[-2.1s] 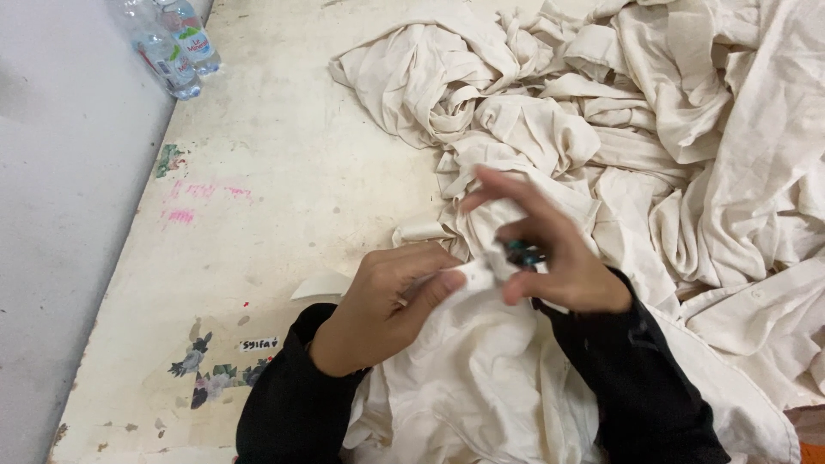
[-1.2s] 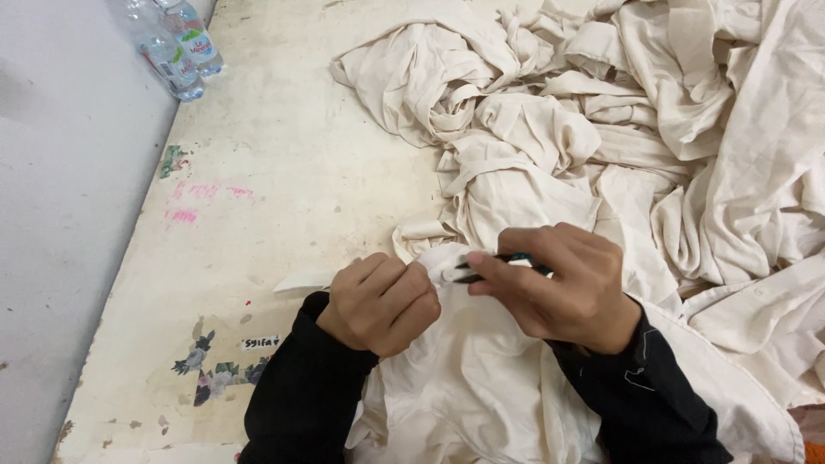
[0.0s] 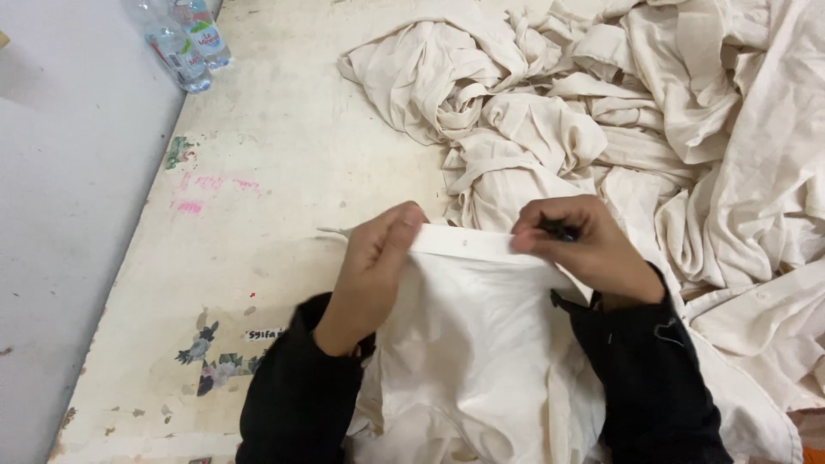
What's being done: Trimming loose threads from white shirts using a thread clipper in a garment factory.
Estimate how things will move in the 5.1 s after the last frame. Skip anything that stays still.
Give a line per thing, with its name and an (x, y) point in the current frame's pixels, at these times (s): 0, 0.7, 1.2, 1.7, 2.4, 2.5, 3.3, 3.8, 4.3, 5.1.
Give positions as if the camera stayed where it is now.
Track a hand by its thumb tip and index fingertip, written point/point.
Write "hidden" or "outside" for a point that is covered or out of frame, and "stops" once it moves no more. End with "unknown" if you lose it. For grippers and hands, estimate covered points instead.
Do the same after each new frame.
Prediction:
black and teal thread clipper: (558, 229) (505, 250) (508, 254) (508, 254) (530, 253) (535, 260) (497, 263) (504, 250) (537, 234) (498, 251)
left hand: (420, 216)/(437, 248) (448, 235)/(460, 244) (449, 235)/(438, 263) (450, 240)/(436, 267) (463, 254)/(445, 256) (466, 256)/(455, 239) (435, 245)/(431, 285) (454, 253)/(447, 270) (472, 249)/(484, 245) (446, 233)/(448, 261)
right hand: (503, 248)/(506, 252) (483, 259)/(498, 230) (491, 256)/(493, 240) (488, 259)/(491, 240) (486, 280)/(483, 222) (487, 246)/(490, 238) (479, 266)/(478, 251) (470, 255)/(472, 218) (483, 241)/(484, 230) (482, 256)/(482, 232)

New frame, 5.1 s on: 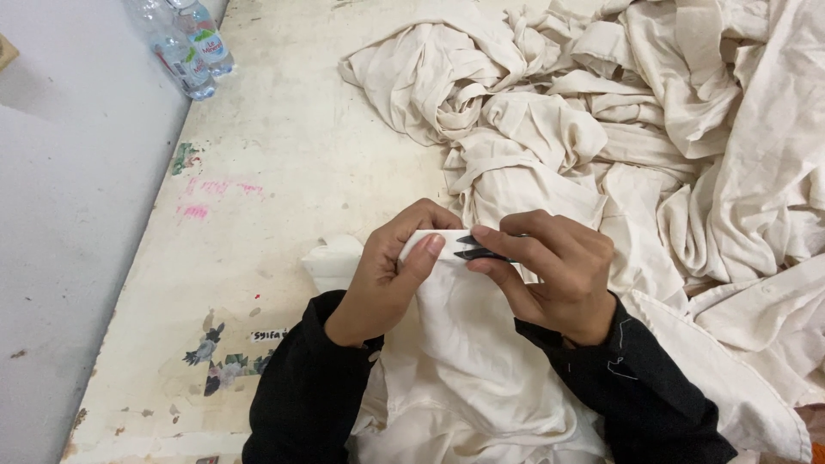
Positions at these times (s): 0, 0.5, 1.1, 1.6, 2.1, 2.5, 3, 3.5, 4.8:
black and teal thread clipper: (491, 247) (521, 240) (509, 244) (499, 252) (531, 236) (560, 228) (519, 243) (494, 254) (543, 208)
white button-up shirt: (477, 354) (482, 353) (480, 357) (478, 357) (463, 344) (475, 346) (483, 358) (480, 361) (472, 341)
left hand: (438, 231)/(441, 258) (454, 254)/(447, 266) (437, 254)/(423, 276) (423, 249)/(418, 277) (417, 221)/(391, 166) (456, 233)/(450, 235) (454, 257)/(436, 292) (447, 253)/(435, 283) (421, 211)/(427, 244)
right hand: (476, 253)/(475, 229) (470, 254)/(470, 241) (486, 251)/(494, 219) (475, 260)/(475, 247) (487, 253)/(490, 249) (505, 227)/(510, 225) (489, 256)/(513, 220) (480, 264)/(480, 243) (501, 216)/(499, 215)

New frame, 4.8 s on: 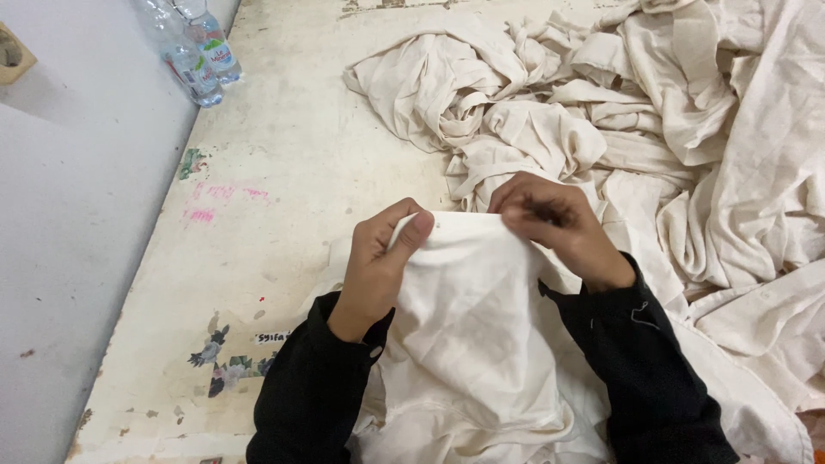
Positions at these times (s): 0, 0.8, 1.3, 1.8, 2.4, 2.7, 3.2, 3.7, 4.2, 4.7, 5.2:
black and teal thread clipper: (544, 213) (590, 224) (505, 261) (502, 256) (508, 244) (501, 241) (546, 238) (537, 234) (539, 248) (541, 263) (569, 242)
white button-up shirt: (474, 342) (482, 354) (478, 362) (477, 365) (470, 359) (469, 358) (472, 354) (477, 362) (478, 364) stops
left hand: (426, 214)/(431, 246) (461, 245)/(438, 240) (432, 248)/(423, 277) (443, 241)/(441, 260) (447, 222)/(465, 237) (452, 228)/(469, 244) (441, 223)/(430, 219) (442, 246)/(449, 271) (461, 271)/(459, 282) (445, 261)/(448, 282) (480, 247)/(489, 252)
right hand: (502, 220)/(500, 219) (543, 239)/(536, 224) (486, 275)/(481, 241) (473, 268)/(481, 238) (486, 250)/(493, 224) (485, 239)/(490, 231) (496, 242)/(495, 238) (491, 234)/(493, 232) (527, 235)/(536, 259) (490, 257)/(493, 222) (529, 211)/(536, 220)

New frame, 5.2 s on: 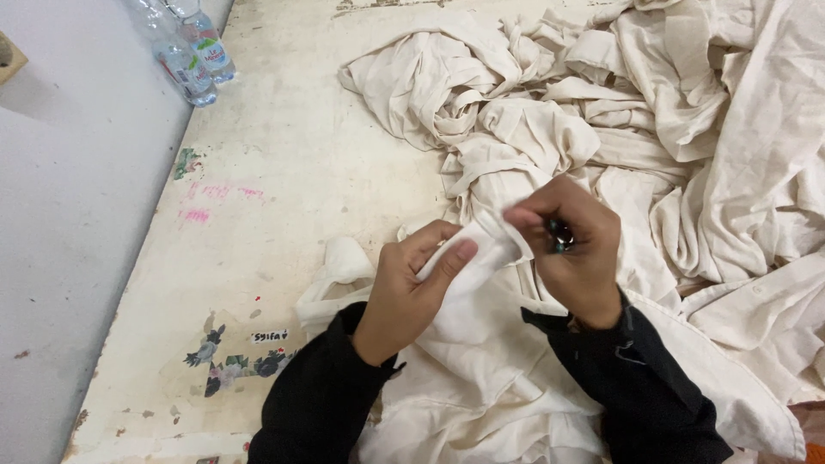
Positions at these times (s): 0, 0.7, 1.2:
black and teal thread clipper: (558, 235) (515, 239) (536, 241)
left hand: (469, 240)/(480, 246) (446, 233)/(461, 237) (459, 245)/(475, 243)
right hand: (518, 204)/(526, 213) (487, 239)/(500, 218) (500, 245)/(518, 218)

